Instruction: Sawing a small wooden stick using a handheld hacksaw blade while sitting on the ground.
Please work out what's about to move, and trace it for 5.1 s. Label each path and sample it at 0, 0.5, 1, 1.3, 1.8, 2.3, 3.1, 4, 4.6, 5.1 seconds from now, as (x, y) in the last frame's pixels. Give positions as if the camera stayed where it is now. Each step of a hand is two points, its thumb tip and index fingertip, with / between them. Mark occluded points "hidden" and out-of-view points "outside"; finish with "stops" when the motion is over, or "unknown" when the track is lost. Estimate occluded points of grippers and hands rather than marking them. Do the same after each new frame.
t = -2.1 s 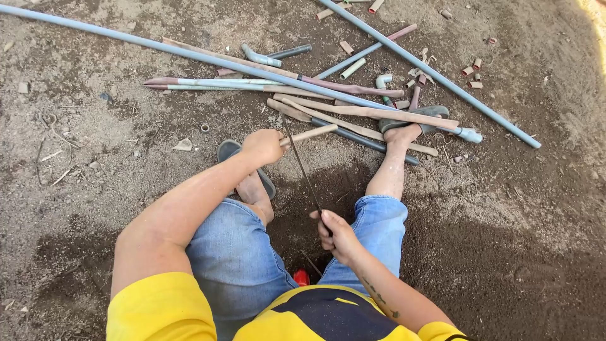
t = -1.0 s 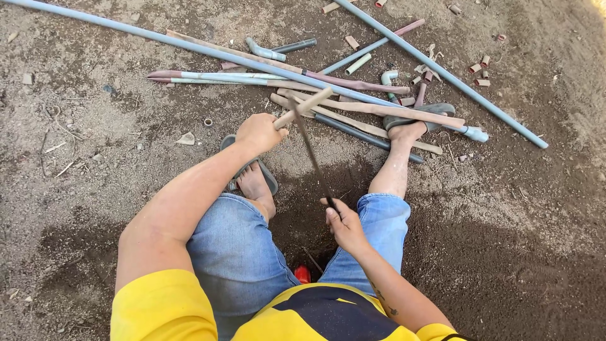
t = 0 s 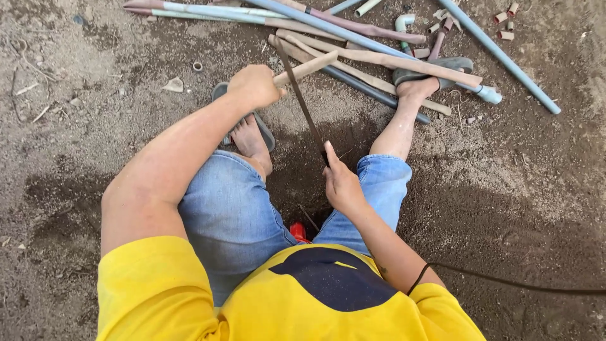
short pale wooden stick: (305, 69) (302, 68) (314, 82) (304, 66) (307, 68) (306, 64) (313, 67) (321, 55) (322, 59) (329, 72)
hacksaw blade with black handle: (304, 106) (301, 113) (297, 92) (297, 104) (299, 103) (304, 110) (307, 108) (316, 105) (314, 104) (315, 96)
left hand: (278, 92)/(267, 89) (277, 89)/(266, 91) (288, 95)/(278, 100) (280, 93)/(269, 93) (283, 87)/(268, 93) (280, 84)/(271, 88) (291, 93)/(278, 90) (293, 74)/(296, 88) (291, 77)/(282, 87) (302, 85)/(290, 92)
right hand: (331, 170)/(329, 141) (328, 179)/(323, 150) (323, 163)/(317, 130) (313, 179)/(319, 141) (317, 178)/(322, 141) (328, 178)/(327, 145) (330, 174)/(329, 138) (341, 170)/(338, 147) (341, 174)/(340, 148) (343, 169)/(342, 141)

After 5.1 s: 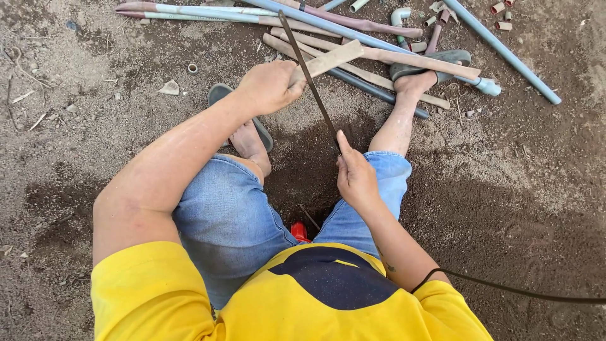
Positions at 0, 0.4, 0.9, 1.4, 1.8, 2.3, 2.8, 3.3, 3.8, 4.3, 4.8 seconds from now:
short pale wooden stick: (326, 62) (321, 63) (320, 73) (320, 80) (310, 58) (313, 61) (329, 87) (313, 69) (312, 67) (317, 59) (327, 73)
hacksaw blade with black handle: (312, 87) (310, 94) (304, 87) (300, 83) (304, 94) (307, 100) (311, 89) (305, 98) (303, 97) (309, 95) (311, 88)
left hand: (299, 76)/(286, 84) (297, 86)/(281, 82) (282, 92)/(280, 91) (283, 99)/(277, 98) (280, 87)/(273, 88) (285, 85)/(275, 88) (293, 108)/(287, 109) (283, 97)/(274, 98) (283, 99)/(276, 98) (289, 84)/(282, 88) (296, 98)/(290, 99)
right hand: (343, 161)/(340, 133) (339, 167)/(337, 138) (331, 164)/(328, 130) (329, 160)/(325, 125) (333, 164)/(330, 128) (330, 170)/(329, 135) (331, 159)/(331, 122) (332, 167)/(330, 131) (331, 166)/(328, 132) (331, 166)/(329, 130) (338, 157)/(334, 121)

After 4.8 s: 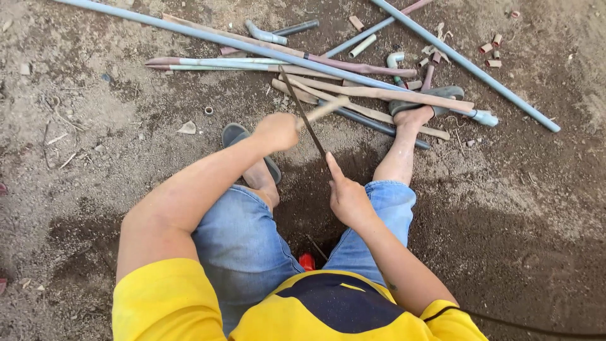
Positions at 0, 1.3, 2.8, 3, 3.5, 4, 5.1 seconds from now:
short pale wooden stick: (322, 111) (303, 97) (313, 97) (317, 98) (324, 108) (326, 110) (329, 132)
hacksaw blade with black handle: (307, 124) (302, 130) (312, 136) (313, 136) (319, 139) (321, 151) (320, 150)
left hand: (295, 134)/(289, 135) (280, 120)/(272, 122) (293, 125)/(283, 115) (296, 124)/(287, 115) (298, 127)/(294, 118) (300, 128)/(294, 124) (301, 141)/(296, 141)
right hand: (336, 185)/(330, 152) (331, 188)/(324, 157) (332, 194)/(333, 163) (336, 189)/(332, 170) (341, 184)/(334, 172) (336, 188)/(328, 182) (336, 186)/(323, 186)

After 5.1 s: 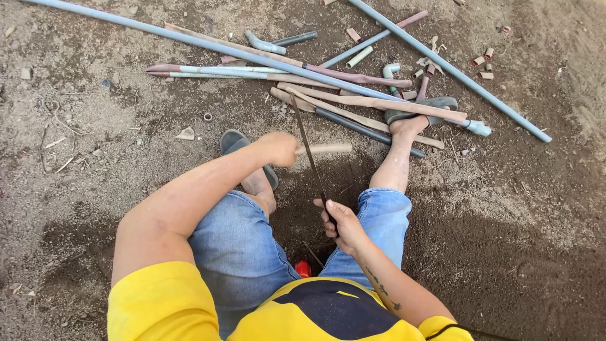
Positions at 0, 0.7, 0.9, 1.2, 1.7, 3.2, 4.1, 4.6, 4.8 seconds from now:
short pale wooden stick: (323, 149) (327, 144) (322, 139) (323, 133) (323, 130) (320, 132) (320, 130) (321, 126) (326, 135)
left hand: (296, 158)/(291, 157) (297, 157)/(293, 154) (292, 152)/(288, 150) (295, 147)/(290, 145) (294, 147)/(290, 144) (293, 147)/(284, 145) (292, 147)/(283, 145) (292, 138)/(286, 140) (294, 145)/(288, 148)

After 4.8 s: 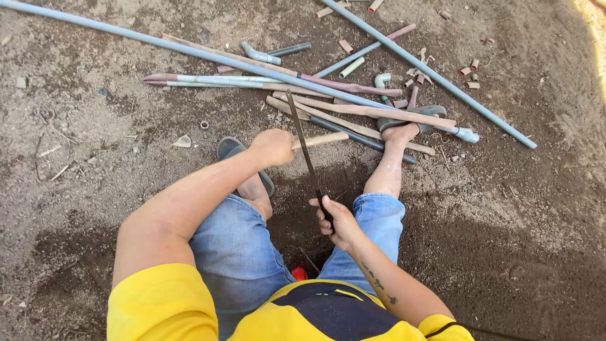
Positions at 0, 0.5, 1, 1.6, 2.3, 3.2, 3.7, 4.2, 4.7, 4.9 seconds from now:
left hand: (290, 150)/(283, 154) (293, 154)/(286, 154) (293, 159)/(286, 161) (291, 158)/(281, 159) (286, 155)/(278, 158) (289, 151)/(277, 155) (291, 158)/(277, 160) (291, 162)/(277, 160) (287, 163)/(274, 157) (293, 165)/(280, 159)
right hand: (326, 196)/(313, 200) (326, 200)/(315, 199) (330, 198)/(317, 202) (321, 198)/(310, 201) (321, 207)/(309, 208) (325, 210)/(310, 211) (325, 209)/(311, 211) (324, 209)/(310, 210) (323, 208)/(309, 210) (322, 198)/(308, 199)

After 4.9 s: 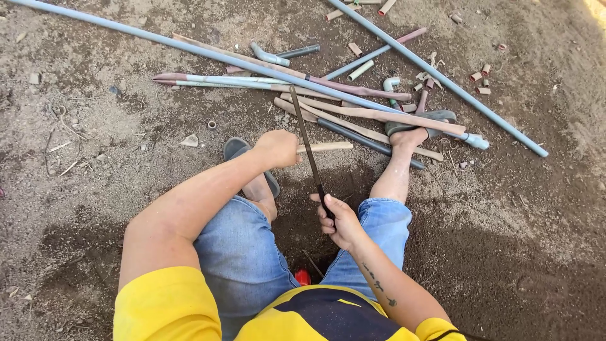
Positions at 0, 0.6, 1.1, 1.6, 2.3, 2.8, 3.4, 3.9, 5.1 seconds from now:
short pale wooden stick: (325, 147) (321, 139) (321, 145) (321, 144) (324, 147) (318, 131) (316, 129) (313, 119) (313, 122)
hacksaw blade with black handle: (311, 156) (311, 165) (310, 167) (311, 163) (310, 159) (308, 166) (308, 169) (306, 172) (312, 157)
left hand: (298, 161)/(286, 155) (298, 154)/(285, 153) (295, 158)/(283, 154) (294, 160)/(283, 153) (298, 159)/(287, 156) (295, 154)/(283, 149) (293, 149)/(282, 146) (288, 143)/(280, 140) (288, 141)/(281, 142)
right hand: (327, 195)/(313, 196) (327, 201)/(313, 202) (326, 204)/(313, 205) (329, 202)/(314, 205) (328, 196)/(315, 201) (322, 205)/(310, 206) (326, 211)/(312, 214) (326, 215)/(312, 216) (335, 208)/(336, 184)

